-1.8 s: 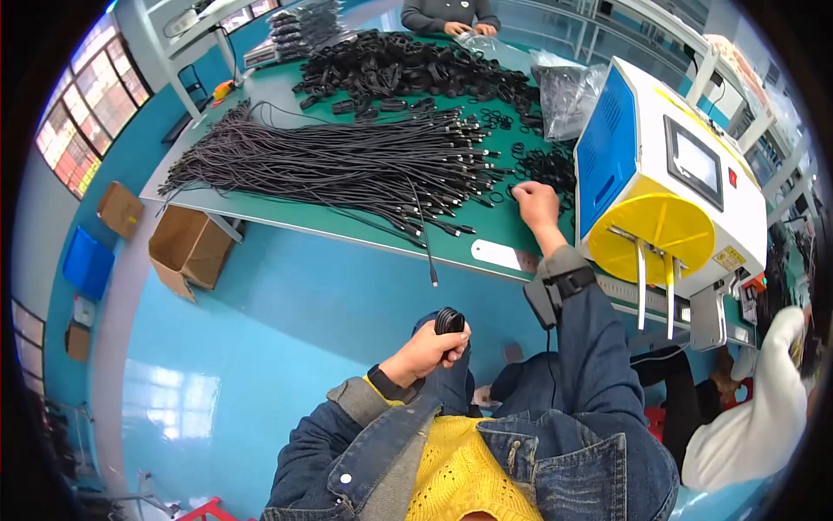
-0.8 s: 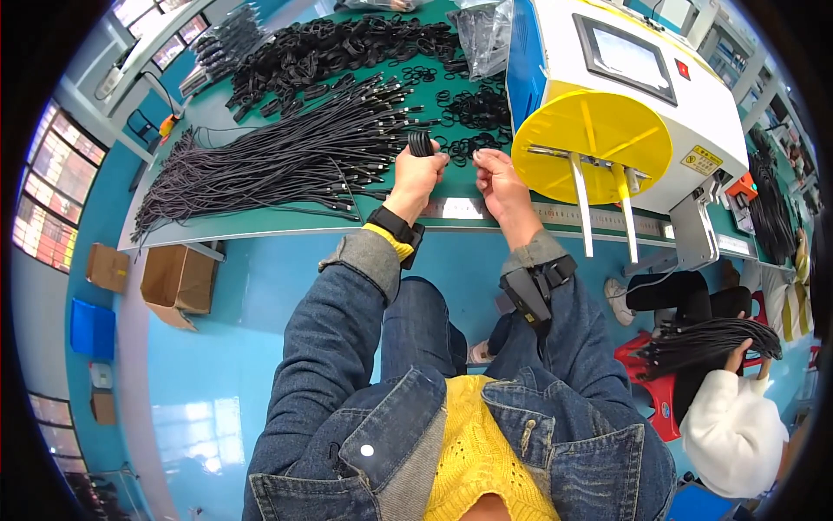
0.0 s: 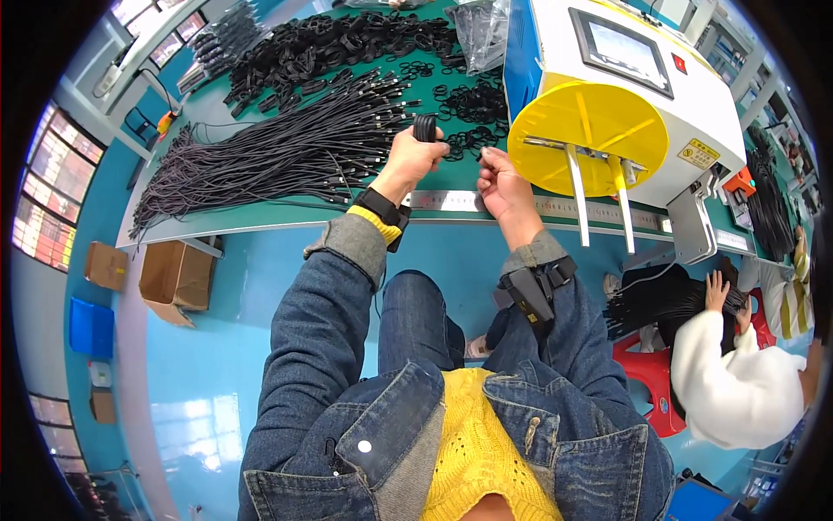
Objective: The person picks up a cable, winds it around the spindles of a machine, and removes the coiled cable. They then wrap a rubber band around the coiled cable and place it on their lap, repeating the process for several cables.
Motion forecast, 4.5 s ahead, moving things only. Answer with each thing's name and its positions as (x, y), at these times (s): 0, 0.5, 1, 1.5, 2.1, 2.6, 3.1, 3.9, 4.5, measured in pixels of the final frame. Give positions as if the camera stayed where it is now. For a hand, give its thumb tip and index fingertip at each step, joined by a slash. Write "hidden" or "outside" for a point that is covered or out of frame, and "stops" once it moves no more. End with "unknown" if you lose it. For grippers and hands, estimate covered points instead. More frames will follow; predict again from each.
black cable: (424, 130) (410, 138) (436, 213) (467, 281) (449, 280) (443, 305) (291, 34) hidden hidden
black rubber band: (480, 155) (477, 175) (476, 238) (491, 271) (461, 278) hidden hidden hidden hidden
left hand: (449, 148)/(442, 139) (439, 141)/(437, 136) (465, 232)/(461, 223) (482, 309)/(476, 300) (463, 298)/(474, 278) (462, 327)/(456, 325) (307, 65)/(320, 79) (373, 111)/(398, 108) (426, 119)/(455, 126)
right hand: (484, 152)/(485, 151) (483, 170)/(482, 171) (495, 241)/(488, 238) (491, 294)/(485, 263) (480, 277)/(478, 275) (425, 308)/(451, 296) (458, 309)/(457, 318) (423, 257)/(408, 226) (449, 287)/(441, 274)

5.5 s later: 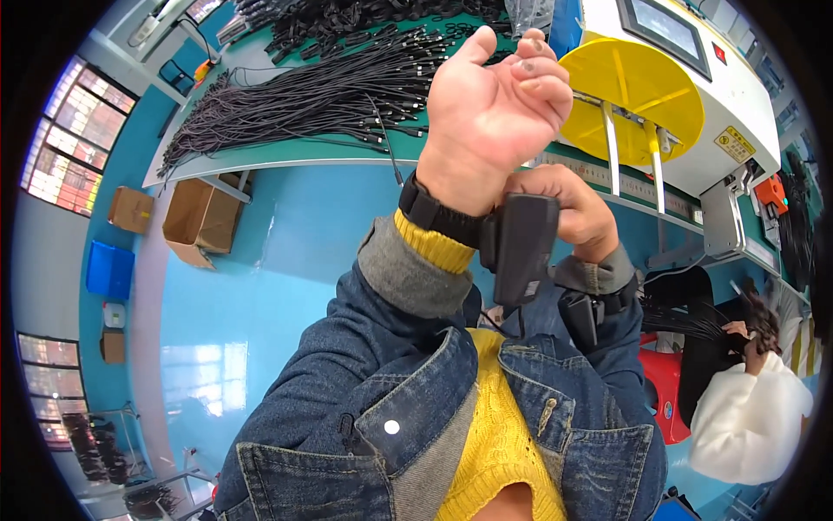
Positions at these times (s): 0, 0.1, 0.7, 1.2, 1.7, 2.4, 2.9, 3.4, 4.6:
left hand: (486, 33)/(523, 41) (485, 32)/(519, 40) (555, 125)/(537, 119) (527, 101)/(520, 107) (539, 62)/(561, 92) (677, 269)/(667, 296) (351, 101)/(349, 100) (311, 105)/(309, 102) (303, 118)/(306, 112)
right hand: (525, 238)/(505, 215) (526, 262)/(506, 236) (512, 269)/(449, 214) (460, 299)/(401, 241) (465, 270)/(427, 260) (403, 282)/(372, 277) (480, 279)/(461, 274) (500, 258)/(489, 253) (317, 188)/(301, 205)

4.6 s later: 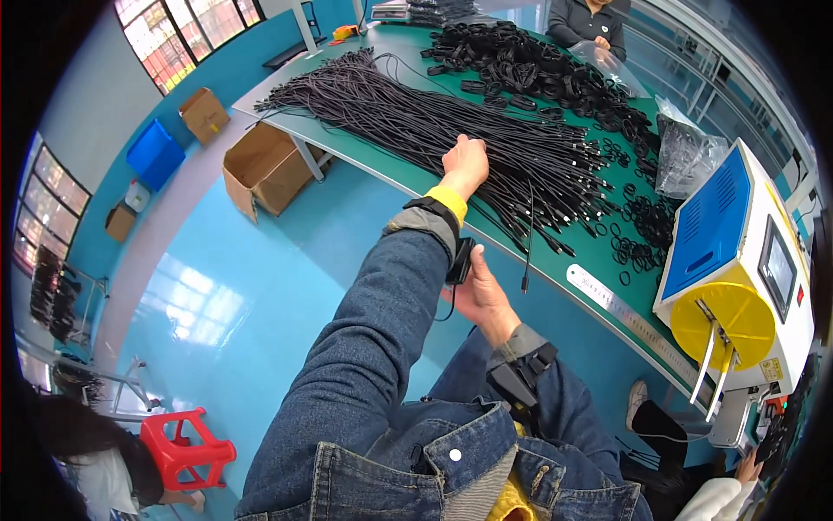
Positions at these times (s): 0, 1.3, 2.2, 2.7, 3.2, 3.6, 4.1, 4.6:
black cable: (471, 143) (613, 391) (730, 314) (716, 311) (723, 335) (734, 353) (746, 364) (737, 366)
left hand: (478, 159)/(481, 153) (636, 414)/(643, 413) (734, 329)/(732, 323) (725, 321)/(727, 313) (714, 339)/(723, 328) (710, 355)/(722, 343) (740, 382)/(755, 369) (737, 370)/(749, 331)
right hand: (480, 245)/(449, 248) (641, 438)/(648, 422) (738, 352)/(741, 351) (669, 411)/(667, 413) (650, 422)/(647, 423) (647, 419)/(644, 420) (726, 389)/(725, 390) (724, 380)/(759, 353)

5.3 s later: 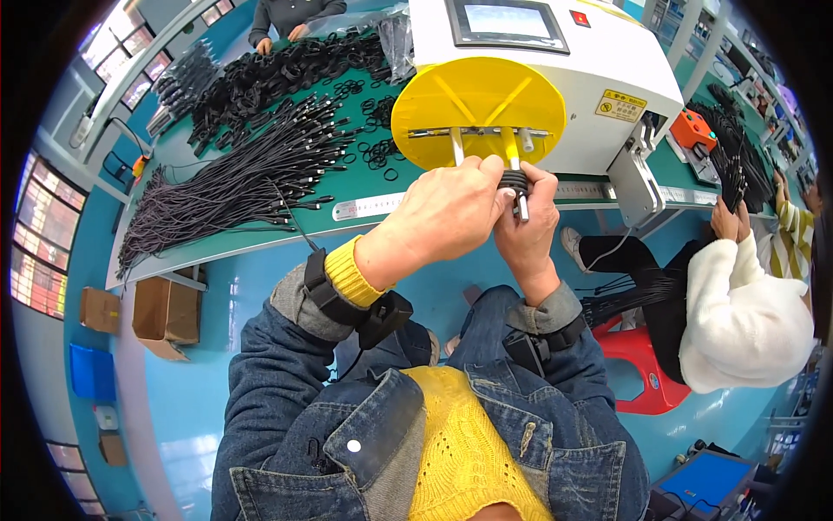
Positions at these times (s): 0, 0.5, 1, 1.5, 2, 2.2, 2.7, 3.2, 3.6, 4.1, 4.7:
black cable: (508, 184) (460, 288) (400, 325) (406, 327) (376, 320) (365, 312) (307, 278) (338, 288) (347, 286) (338, 279) (383, 302)
black rubber band: hidden hidden (378, 179) (378, 179) (378, 179) (378, 179) (369, 187) (362, 297) (385, 297) (374, 310) (389, 319)
left hand: (498, 194)/(484, 182) (459, 311)/(449, 299) (417, 327)/(413, 329) (419, 340)/(414, 345) (387, 333)/(388, 335) (378, 329)/(375, 331) (322, 283)/(321, 283) (357, 294)/(355, 292) (369, 291)/(368, 291) (365, 293)/(361, 289) (395, 322)/(392, 307)
right hand: (499, 184)/(524, 165) (460, 286)/(472, 273) (408, 318)/(415, 306) (409, 317)/(410, 311) (386, 315)/(382, 311) (369, 306)/(366, 299) (361, 190)/(367, 182) (360, 290)/(363, 299) (392, 292)/(391, 301) (385, 315)/(379, 321) (383, 319)/(378, 287)

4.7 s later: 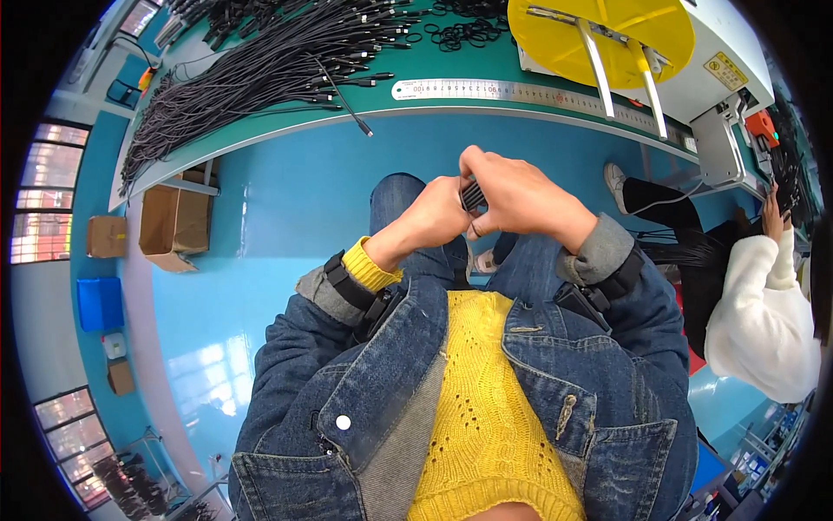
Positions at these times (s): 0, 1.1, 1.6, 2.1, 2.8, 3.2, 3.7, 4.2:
black cable: (472, 198) (428, 148) outside hidden hidden hidden hidden hidden
black rubber band: (474, 221) (430, 150) hidden hidden hidden hidden hidden hidden
black cable: hidden hidden hidden (258, 63) (362, 130) (529, 157) (635, 36) (611, 28)
left hand: (483, 226)/(479, 206) (411, 125)/(461, 145) outside (263, 73)/(267, 61) (336, 113)/(354, 89) (546, 173)/(566, 155) (651, 43)/(649, 37) (612, 35)/(612, 25)
right hand: (472, 219)/(472, 177) (498, 152)/(503, 180) (520, 234)/(521, 247) (514, 231)/(516, 242) (553, 222)/(576, 152) (642, 210)/(653, 174) (686, 79)/(689, 74) (647, 145)/(647, 148)

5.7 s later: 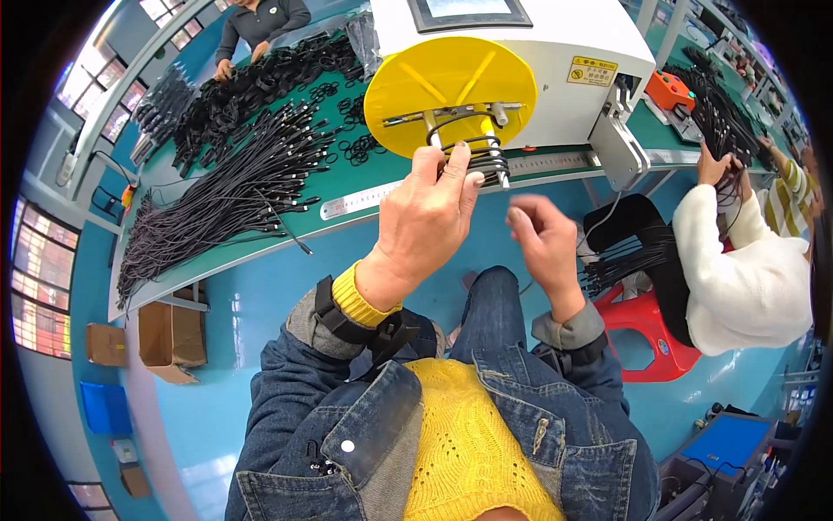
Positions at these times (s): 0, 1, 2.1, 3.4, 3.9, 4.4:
black cable: (474, 158) (483, 164) (410, 321) (406, 333) stops
left hand: (472, 182)/(459, 141) (481, 178)/(468, 144) (428, 314)/(426, 327) (420, 340)/(417, 349) (417, 336)/(418, 347) (416, 346)/(421, 344)
right hand: (509, 216)/(511, 210) (467, 177)/(498, 147) (415, 309)/(419, 295) (408, 329)/(409, 319) (412, 325)/(412, 323) (419, 315)/(416, 308)

